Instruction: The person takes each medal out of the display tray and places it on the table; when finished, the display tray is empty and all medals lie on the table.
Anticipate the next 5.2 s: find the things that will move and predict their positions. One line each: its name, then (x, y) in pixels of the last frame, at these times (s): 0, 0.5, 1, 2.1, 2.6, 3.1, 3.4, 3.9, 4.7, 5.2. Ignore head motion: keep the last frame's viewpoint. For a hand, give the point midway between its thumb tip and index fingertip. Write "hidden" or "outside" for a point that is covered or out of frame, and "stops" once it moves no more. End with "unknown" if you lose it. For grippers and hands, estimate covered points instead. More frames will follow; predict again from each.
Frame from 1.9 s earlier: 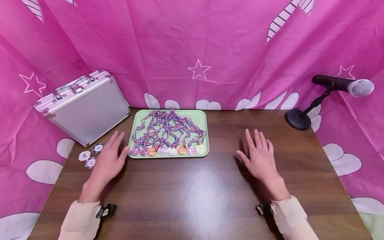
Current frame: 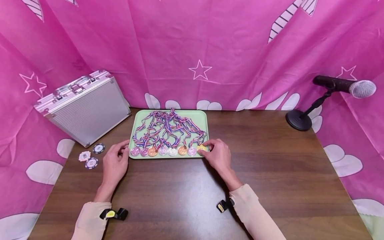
gold medal with striped ribbon: (202, 149) (200, 151) (205, 137) (222, 101) (227, 108) (224, 143) (222, 148) (221, 149) hidden hidden
right hand: (195, 148) (195, 147) (200, 133) (219, 96) (224, 106) (219, 139) (217, 144) (217, 145) (211, 146) (194, 149)

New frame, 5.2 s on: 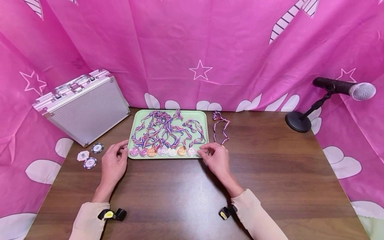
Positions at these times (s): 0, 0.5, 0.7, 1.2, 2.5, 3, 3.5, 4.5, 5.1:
silver medal with striped ribbon: (191, 153) (191, 151) (191, 151) (198, 148) (243, 94) (238, 116) (232, 149) stops
right hand: (193, 149) (184, 150) (184, 150) (193, 143) (241, 88) (235, 113) (227, 144) (227, 148) (213, 149)

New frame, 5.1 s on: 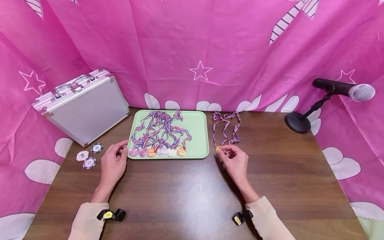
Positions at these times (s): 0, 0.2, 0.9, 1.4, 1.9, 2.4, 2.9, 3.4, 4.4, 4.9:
bronze medal with striped ribbon: (181, 152) (181, 152) (181, 152) (182, 151) (192, 149) (195, 148) (201, 140) (209, 123) (240, 92) (251, 113)
right hand: (212, 149) (203, 150) (182, 150) (177, 150) (187, 146) (189, 147) (197, 135) (204, 119) (237, 88) (248, 108)

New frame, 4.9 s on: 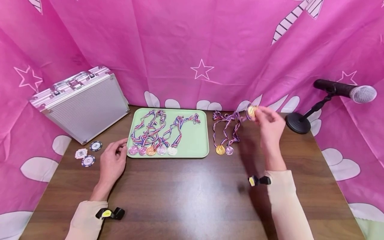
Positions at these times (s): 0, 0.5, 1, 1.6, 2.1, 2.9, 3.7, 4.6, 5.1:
bronze medal with striped ribbon: (253, 113) (241, 145) (239, 151) stops
silver medal with striped ribbon: (172, 151) (172, 151) (172, 151) (172, 151) (172, 151) (172, 151) (173, 150) (188, 138) (207, 123)
right hand: (249, 108) (237, 142) (234, 149) (234, 148) (224, 150) (181, 152) (166, 149) (183, 133) (203, 119)

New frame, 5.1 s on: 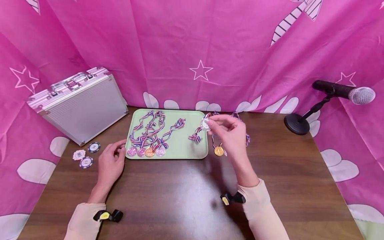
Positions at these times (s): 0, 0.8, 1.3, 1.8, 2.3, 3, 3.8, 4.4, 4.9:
silver medal with striped ribbon: (206, 125) (255, 106) (250, 143) (247, 152) stops
right hand: (202, 120) (253, 103) (245, 139) (242, 150) (242, 151) (230, 158) (201, 159) (178, 153) (167, 152)

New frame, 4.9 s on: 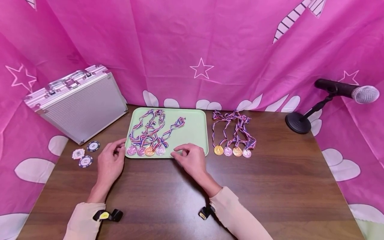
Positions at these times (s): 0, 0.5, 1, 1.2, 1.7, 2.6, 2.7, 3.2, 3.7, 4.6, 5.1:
silver medal with striped ribbon: (160, 151) (160, 151) (160, 150) (161, 150) (172, 146) (209, 122) (219, 116) (276, 86) (257, 128) (255, 155) (255, 155)
right hand: (167, 151) (156, 150) (155, 149) (157, 148) (169, 143) (206, 119) (216, 112) (271, 85) (253, 126) (250, 152) (251, 152)

